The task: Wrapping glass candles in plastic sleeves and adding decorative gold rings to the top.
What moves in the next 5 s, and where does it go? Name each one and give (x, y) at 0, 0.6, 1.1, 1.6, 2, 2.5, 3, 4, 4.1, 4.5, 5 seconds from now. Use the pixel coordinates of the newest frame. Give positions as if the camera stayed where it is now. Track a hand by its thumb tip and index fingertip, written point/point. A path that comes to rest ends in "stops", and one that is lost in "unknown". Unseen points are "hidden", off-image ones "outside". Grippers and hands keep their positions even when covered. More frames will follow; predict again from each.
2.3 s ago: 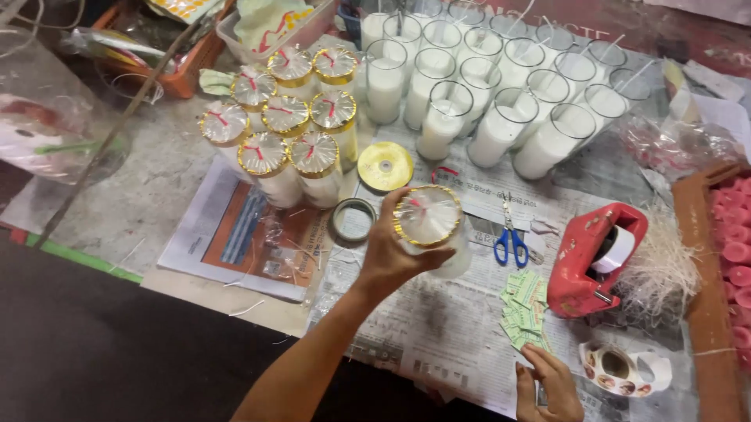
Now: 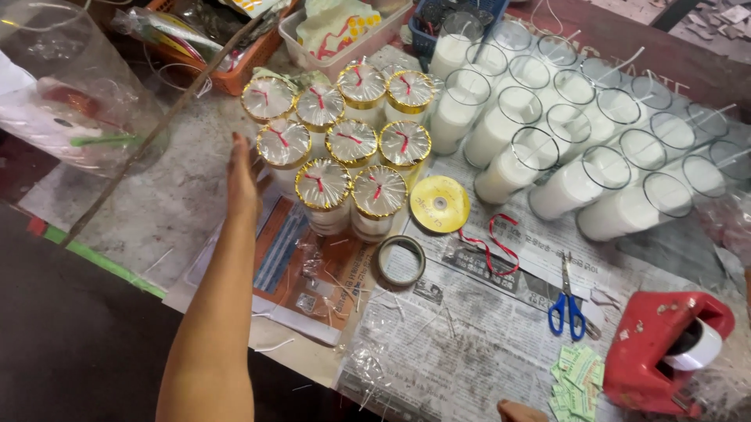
yellow ribbon spool: (439, 204) (439, 204) (439, 204) (439, 204) (439, 204) (439, 204) (441, 202) (437, 179) (435, 178) (449, 182) (449, 182)
thin red ribbon: (493, 246) (493, 246) (493, 246) (493, 246) (493, 246) (493, 246) (496, 248) (506, 287) (502, 285) (494, 270) (485, 263)
left hand: (237, 139)/(240, 133) (464, 386)/(478, 387) (513, 394)/(520, 377) (455, 278)/(459, 251) (339, 384)/(349, 331) (431, 314)/(433, 280) (444, 218)/(434, 207) (433, 206)/(434, 178) (422, 191)/(423, 169) (487, 229)/(491, 208) (446, 265)/(445, 239)
right hand: (503, 420)/(499, 404) outside outside outside outside (520, 407)/(513, 394) (504, 260)/(506, 261) (540, 339)/(532, 343) (531, 341)/(523, 346) (511, 297)/(502, 297) (512, 363)/(519, 340)

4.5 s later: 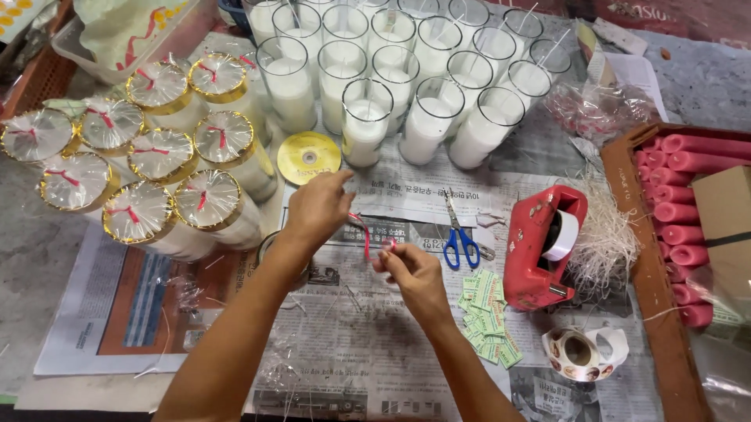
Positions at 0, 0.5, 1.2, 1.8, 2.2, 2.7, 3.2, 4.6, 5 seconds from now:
white candle in clear glass: (365, 123) (365, 123) (362, 118) (413, 241) (409, 247) (407, 244) (405, 243) (405, 243) (411, 242)
white candle in clear glass: (429, 122) (429, 122) (429, 122) (429, 122) (429, 122) (429, 122) (429, 122) (339, 302) (362, 291)
thin red ribbon: (365, 234) (346, 231) stops
left hand: (353, 195)/(352, 173) (321, 245)/(316, 219) (388, 129)/(335, 102) (431, 277)/(397, 210) (431, 276)/(387, 220) (413, 279)/(382, 225) (409, 158)/(389, 126) (366, 341)/(316, 276) (376, 324)/(338, 264)
right hand: (385, 255)/(379, 258) (412, 316)/(412, 291) (423, 393)/(419, 380) (456, 294)/(451, 285) (440, 263)/(447, 244) (441, 259)/(445, 243) (436, 254)/(439, 239) (436, 272)/(441, 241) (395, 271)/(439, 223)

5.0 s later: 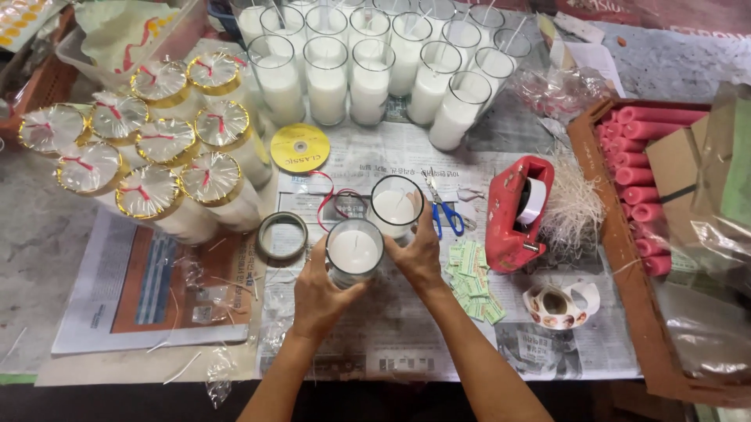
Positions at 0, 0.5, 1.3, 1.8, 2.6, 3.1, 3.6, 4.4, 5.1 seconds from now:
white candle in clear glass: (395, 209) (405, 138) stops
white candle in clear glass: (353, 253) (356, 252) (354, 252) (355, 248) (353, 241) (350, 237) stops
left hand: (368, 283)/(331, 231) (371, 282)/(332, 234) (364, 284)/(321, 233) (364, 272)/(327, 226) (358, 261)/(323, 218) (352, 254)/(319, 212) (353, 249)/(320, 209) stops
right hand: (382, 235)/(419, 189) (387, 154)/(430, 117) (398, 269)/(388, 249) (388, 259)/(382, 235) (383, 247)/(378, 221) (377, 243)/(377, 219) (375, 241)/(377, 218) stops

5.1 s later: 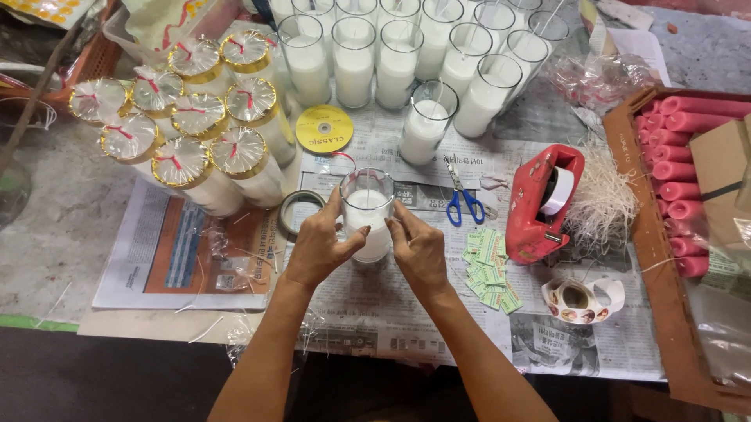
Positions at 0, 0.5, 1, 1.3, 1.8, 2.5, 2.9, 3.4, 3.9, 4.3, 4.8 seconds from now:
white candle in clear glass: (367, 215) (366, 216) (366, 216) (368, 216) (367, 215) (376, 226) (376, 230) (375, 227) (371, 225) stops
small metal blade: (489, 212) (489, 212) (489, 212) (489, 212) (489, 212) (489, 212) (489, 212) (489, 212) (489, 212) (488, 198) (486, 183)
left hand: (373, 229)/(343, 184) (379, 228)/(347, 182) (368, 231)/(343, 183) (370, 227)/(345, 181) (372, 227)/(343, 181) (345, 260)/(349, 210) (332, 261)/(336, 256) (399, 261)/(341, 207) (396, 255)/(353, 207) stops
right hand: (389, 220)/(395, 198) (388, 223)/(395, 199) (384, 223)/(393, 201) (386, 222)/(395, 200) (386, 222)/(395, 200) (397, 244)/(403, 216) (410, 261)/(408, 240) (391, 280)/(390, 262) (436, 247)/(436, 245) (497, 212)/(494, 209) (496, 204)/(495, 202)

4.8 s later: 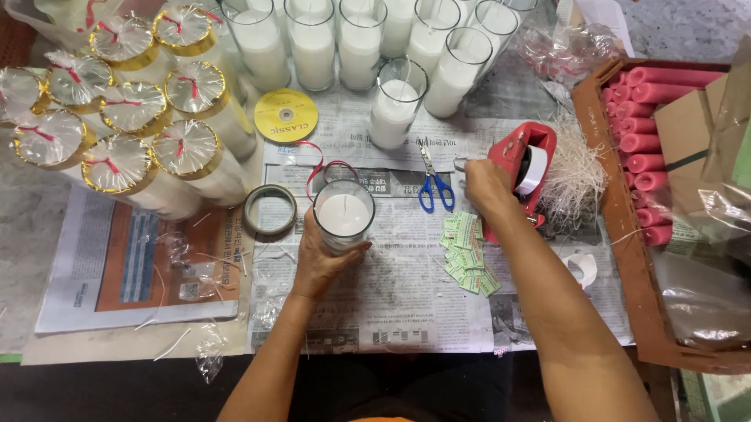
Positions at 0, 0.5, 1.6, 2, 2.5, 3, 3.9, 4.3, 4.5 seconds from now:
white candle in clear glass: (344, 216) (340, 225) (351, 192) (368, 200) stops
blue-handled scissors: (433, 183) (433, 183) (433, 183) (433, 183) (433, 183) (433, 183) (454, 221) (422, 227) (411, 216)
small metal blade: (461, 166) (363, 238) (459, 181) (463, 188) (468, 195) stops
left hand: (375, 248)/(326, 200) (314, 206)/(349, 204) (378, 220)/(332, 176) (376, 240)/(345, 186) (302, 276)/(292, 255) (358, 290)/(357, 272) (316, 224)/(313, 203) (374, 179)/(369, 155) (374, 181)/(371, 173)
right hand: (472, 187)/(470, 184) (378, 237)/(368, 233) (460, 187)/(460, 179) (448, 196)/(446, 178) (405, 271)/(403, 258) (439, 243)/(435, 234) (446, 239)/(444, 212) (435, 254)/(439, 221) (423, 237)/(426, 210)

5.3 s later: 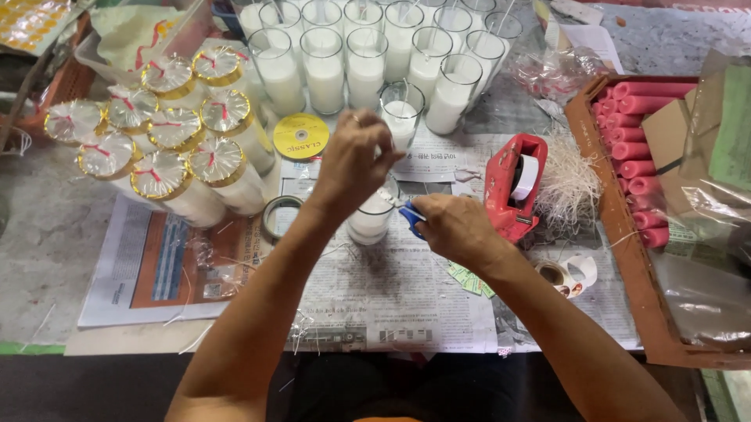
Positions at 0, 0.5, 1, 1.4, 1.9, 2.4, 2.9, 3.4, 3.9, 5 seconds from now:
blue-handled scissors: (405, 210) (430, 202) (416, 194) (425, 207) stops
small green paper label: hidden hidden hidden hidden hidden hidden hidden hidden (465, 243) (430, 260)
left hand: (403, 152)/(388, 156) (196, 294)/(195, 300) (153, 398)/(128, 377) (95, 330)/(58, 323) (289, 288)/(281, 269) (180, 368)/(164, 343) (373, 276)/(373, 254) (389, 302)/(397, 302) (403, 304)/(405, 302) (419, 261)/(422, 262)
right hand: (419, 226)/(418, 214) (430, 219)/(438, 206) (430, 207)/(430, 204) (422, 230)/(426, 220) (428, 269)/(426, 258) (442, 289)/(439, 281) (428, 317)/(424, 305) (464, 259)/(469, 241) (462, 260)/(468, 250) (447, 259)/(439, 258)

